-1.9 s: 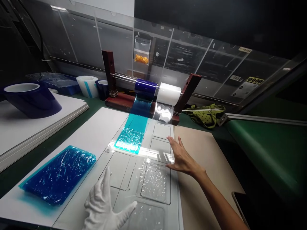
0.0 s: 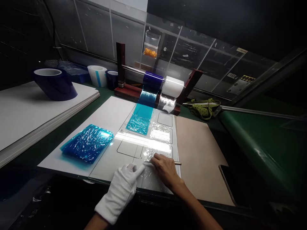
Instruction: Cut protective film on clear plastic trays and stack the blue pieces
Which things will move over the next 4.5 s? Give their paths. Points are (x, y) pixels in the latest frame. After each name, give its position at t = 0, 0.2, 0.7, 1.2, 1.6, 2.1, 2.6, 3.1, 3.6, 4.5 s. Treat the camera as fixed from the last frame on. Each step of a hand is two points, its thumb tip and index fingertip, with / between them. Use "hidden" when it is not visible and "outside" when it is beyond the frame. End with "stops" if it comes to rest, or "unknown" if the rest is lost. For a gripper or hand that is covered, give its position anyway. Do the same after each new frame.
slim metal craft knife: (163, 163) (169, 166) (195, 174) (180, 146) (163, 138) (185, 145) (183, 146) (158, 136) (167, 137) (189, 182)
tray covered in blue film: (138, 125) (138, 125) (138, 125) (138, 125) (138, 125) (138, 125) (138, 125) (139, 124) (137, 129) (117, 184)
right hand: (155, 161)/(154, 165) (161, 163)/(161, 168) (185, 170)/(183, 175) (171, 143)/(169, 144) (154, 139)/(155, 136) (174, 145)/(175, 144) (174, 140)/(173, 141) (151, 135)/(153, 133) (162, 134)/(162, 136) (187, 183)/(185, 180)

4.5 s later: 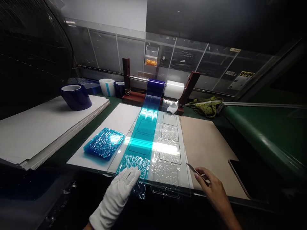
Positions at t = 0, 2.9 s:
slim metal craft knife: (198, 174) (195, 167)
tray covered in blue film: (132, 174) (136, 168)
clear plastic tray with film: (165, 179) (142, 141)
left hand: (125, 182)/(142, 172) (143, 136)/(140, 130)
right hand: (195, 174)/(194, 173) (191, 165)/(192, 168)

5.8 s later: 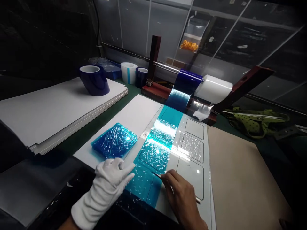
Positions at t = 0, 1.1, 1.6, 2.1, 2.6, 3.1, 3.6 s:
slim metal craft knife: (177, 187) (198, 207) (190, 183) (183, 163) (167, 140) (199, 169) (182, 167)
tray covered in blue film: hidden (126, 225) (113, 139) (112, 141) stops
right hand: (167, 178)/(162, 180) (192, 203)/(189, 203) unknown

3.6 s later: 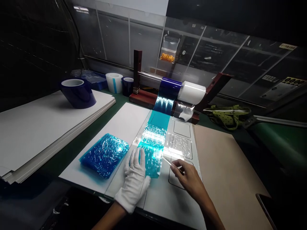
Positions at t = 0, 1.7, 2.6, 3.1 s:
slim metal craft knife: (174, 166) (199, 179) (201, 166) (231, 185)
clear plastic tray with film: (149, 162) hidden (113, 150) (113, 150)
clear plastic tray with film: (180, 145) (180, 145) (183, 146) (182, 168)
clear protective film roll: (192, 93) (192, 93) (192, 93) (199, 94)
right hand: (170, 165)/(170, 168) (199, 178)/(197, 178) (202, 164)/(199, 166) (231, 184)/(227, 178)

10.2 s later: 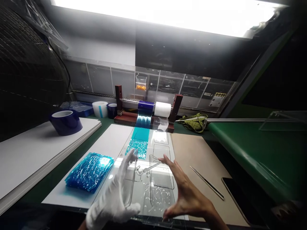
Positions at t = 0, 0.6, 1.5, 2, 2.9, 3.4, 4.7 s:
slim metal craft knife: (207, 183) (207, 183) (207, 183) (207, 183) (179, 229) outside (204, 189)
bare clear plastic tray: hidden hidden (144, 171) (149, 178) (164, 227) outside (156, 202)
bare clear plastic tray: (161, 179) (160, 167) (183, 153) stops
right hand: (164, 220)/(168, 155) (176, 186)/(168, 143) (181, 163)/(191, 142) (188, 159)/(190, 153) outside outside (170, 214)/(172, 172)

